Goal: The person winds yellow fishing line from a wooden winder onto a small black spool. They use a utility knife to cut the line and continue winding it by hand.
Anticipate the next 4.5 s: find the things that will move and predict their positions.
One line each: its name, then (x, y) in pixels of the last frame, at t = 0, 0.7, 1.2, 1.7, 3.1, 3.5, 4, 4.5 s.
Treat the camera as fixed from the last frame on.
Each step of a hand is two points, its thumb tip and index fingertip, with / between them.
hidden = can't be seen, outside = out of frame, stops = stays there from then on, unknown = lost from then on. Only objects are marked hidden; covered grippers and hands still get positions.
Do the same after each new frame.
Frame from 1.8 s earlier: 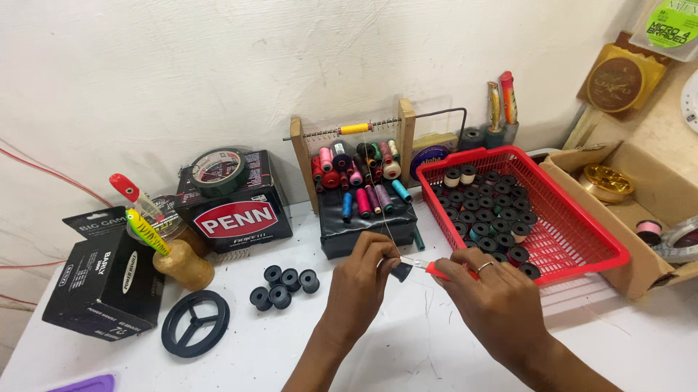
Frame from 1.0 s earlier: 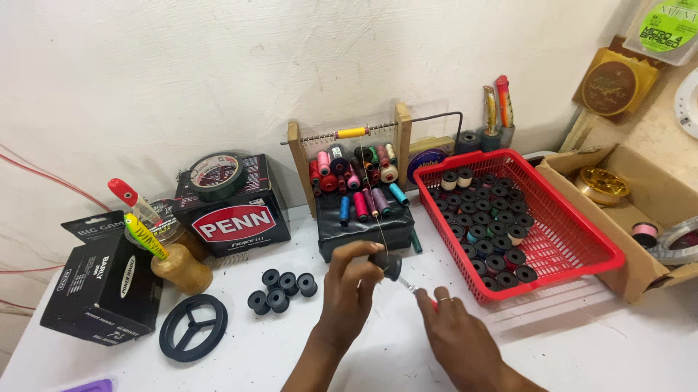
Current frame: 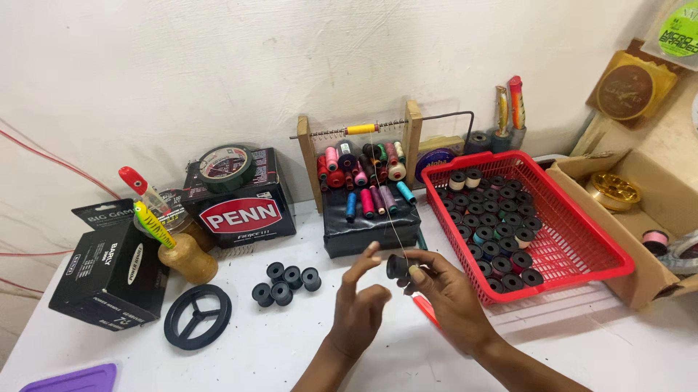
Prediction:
small black spool: (398, 268) (400, 281) (399, 289) (399, 296) (405, 298) (400, 287) (391, 280) (388, 285)
left hand: (380, 291)/(383, 299) (374, 287)/(375, 279) (389, 296)/(384, 278) (389, 305)/(388, 284) (395, 308)/(393, 287) (392, 301)/(387, 276) (382, 291)/(378, 269) (386, 297)/(381, 275)
right hand: (411, 271)/(402, 255) (406, 296)/(407, 271) (406, 304)/(405, 279) (426, 297)/(414, 269) (384, 274)/(373, 257) (388, 284)/(387, 278) (387, 327)/(390, 326) (383, 287)/(405, 286)

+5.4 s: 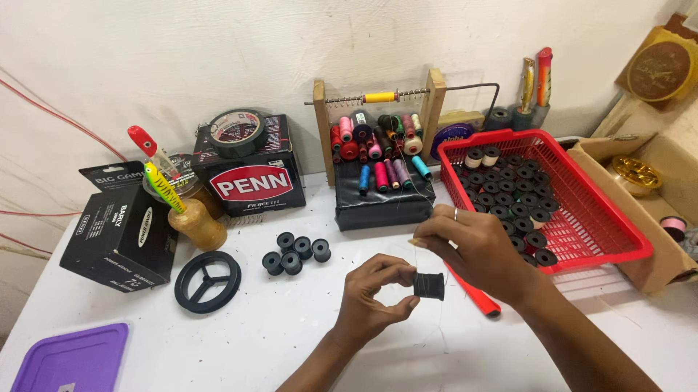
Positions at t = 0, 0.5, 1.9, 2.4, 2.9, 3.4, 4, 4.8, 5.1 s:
small black spool: (429, 285) (410, 264) (402, 256) (416, 273) (416, 273) (403, 258) (411, 267) (402, 262) (413, 272)
left hand: (419, 296)/(416, 271) (403, 277)/(398, 254) (394, 269)/(388, 247) (405, 283)/(401, 264) (405, 284)/(402, 262) (395, 272)/(390, 251) (400, 281)/(396, 260) (393, 276)/(389, 254) (402, 284)/(398, 263)
right hand: (416, 239)/(418, 238) (409, 274)/(402, 268) (410, 306)/(416, 309) (411, 238)/(415, 238) (399, 247)/(402, 251) (416, 308)/(421, 311) (401, 231)/(405, 232) (426, 302)/(433, 303) (409, 228)/(415, 229)

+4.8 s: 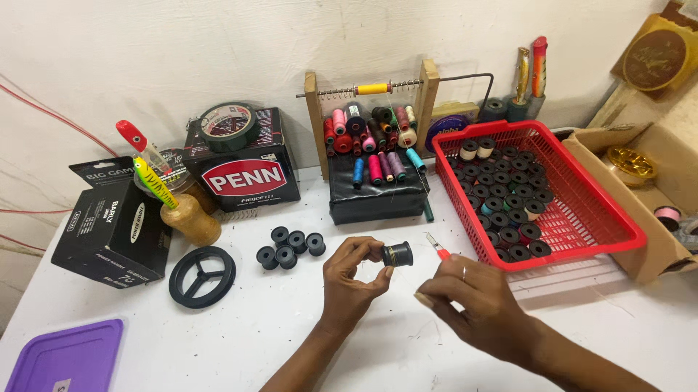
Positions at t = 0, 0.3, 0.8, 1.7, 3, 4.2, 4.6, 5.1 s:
small black spool: (397, 255) (408, 265) (401, 255) (404, 262) (404, 265) (401, 269) (397, 265) (393, 260)
left hand: (388, 269)/(384, 247) (396, 277)/(392, 256) (392, 270)/(386, 248) (393, 275)/(388, 254) (399, 276)/(388, 255) (390, 281)/(388, 262) (386, 277)/(384, 258) (384, 273)/(382, 253)
right hand: (419, 294)/(426, 295) (402, 221)/(409, 222) (402, 259)/(400, 262) (393, 206)/(399, 206) (407, 225)/(405, 226) (403, 254)/(406, 255) (387, 242)/(390, 250) (395, 302)/(400, 304)

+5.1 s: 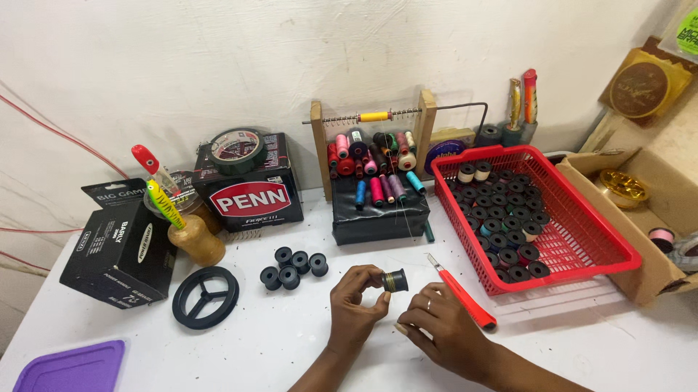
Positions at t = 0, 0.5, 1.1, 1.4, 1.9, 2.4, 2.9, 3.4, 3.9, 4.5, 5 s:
small black spool: (395, 281) (404, 292) (400, 286) (403, 292) (403, 287) (405, 293) (403, 288) (407, 293) (406, 292) (406, 292) (411, 297)
left hand: (386, 295)/(384, 274) (394, 304)/(392, 283) (392, 298)/(387, 279) (397, 305)/(394, 282) (393, 300)/(388, 281) (398, 304)/(394, 284) (394, 299)/(388, 281) (399, 303)/(394, 284) (396, 301)/(391, 282) (397, 302)/(393, 282) (398, 307)/(396, 289)
right hand: (398, 324)/(402, 326) (395, 253)/(401, 255) (401, 320)/(404, 319) (405, 302)/(410, 302) (409, 287)/(392, 280) (408, 303)/(409, 300) (406, 278)/(396, 276) (414, 308)/(421, 309) (399, 273)/(401, 272) (418, 302)/(421, 303) (399, 269)/(403, 270)

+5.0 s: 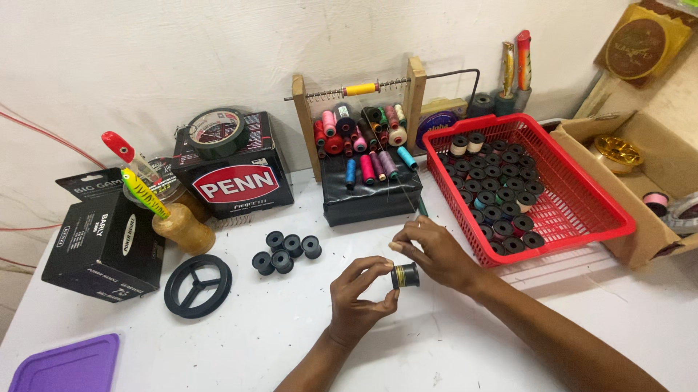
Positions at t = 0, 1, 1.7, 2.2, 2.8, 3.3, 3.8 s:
left hand: (392, 285)/(389, 268) (398, 286)/(403, 286) (409, 289)/(397, 262) (407, 288)/(401, 261) (407, 292)/(404, 270) (391, 276)/(390, 263) (399, 285)/(399, 276)
right hand: (392, 247)/(396, 249) (403, 252)/(409, 268) (406, 264)/(408, 268) (411, 258)/(412, 261) (401, 261)/(404, 272) (417, 303)/(423, 307) (397, 249)/(401, 257)

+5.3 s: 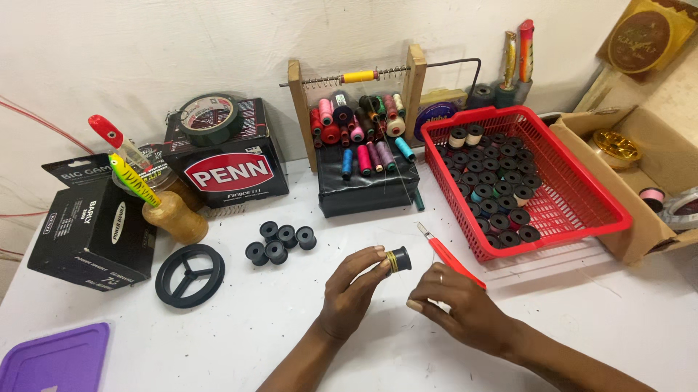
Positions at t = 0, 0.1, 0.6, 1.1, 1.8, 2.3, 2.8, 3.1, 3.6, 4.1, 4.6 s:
small black spool: (397, 260) (399, 261) (407, 273) (400, 265) (404, 268) (403, 267) (392, 255) (401, 263) (402, 267) (393, 255) (402, 267)
left hand: (384, 270)/(387, 263) (385, 272)/(390, 264) (391, 279)/(394, 269) (388, 275)/(388, 261) (388, 277)/(391, 264) (390, 276)/(390, 264) (378, 265)/(379, 249) (388, 272)/(389, 257) (388, 276)/(390, 261) (381, 264)/(380, 249) (388, 273)/(390, 259)
right hand: (410, 303)/(413, 305) (413, 307)/(418, 307) (397, 238)/(400, 242) (403, 298)/(406, 302) (405, 238)/(408, 241) (396, 247)/(395, 250) (406, 300)/(407, 301) (416, 274)/(418, 275) (399, 250)/(394, 254) (409, 291)/(411, 295) (399, 235)/(400, 235)

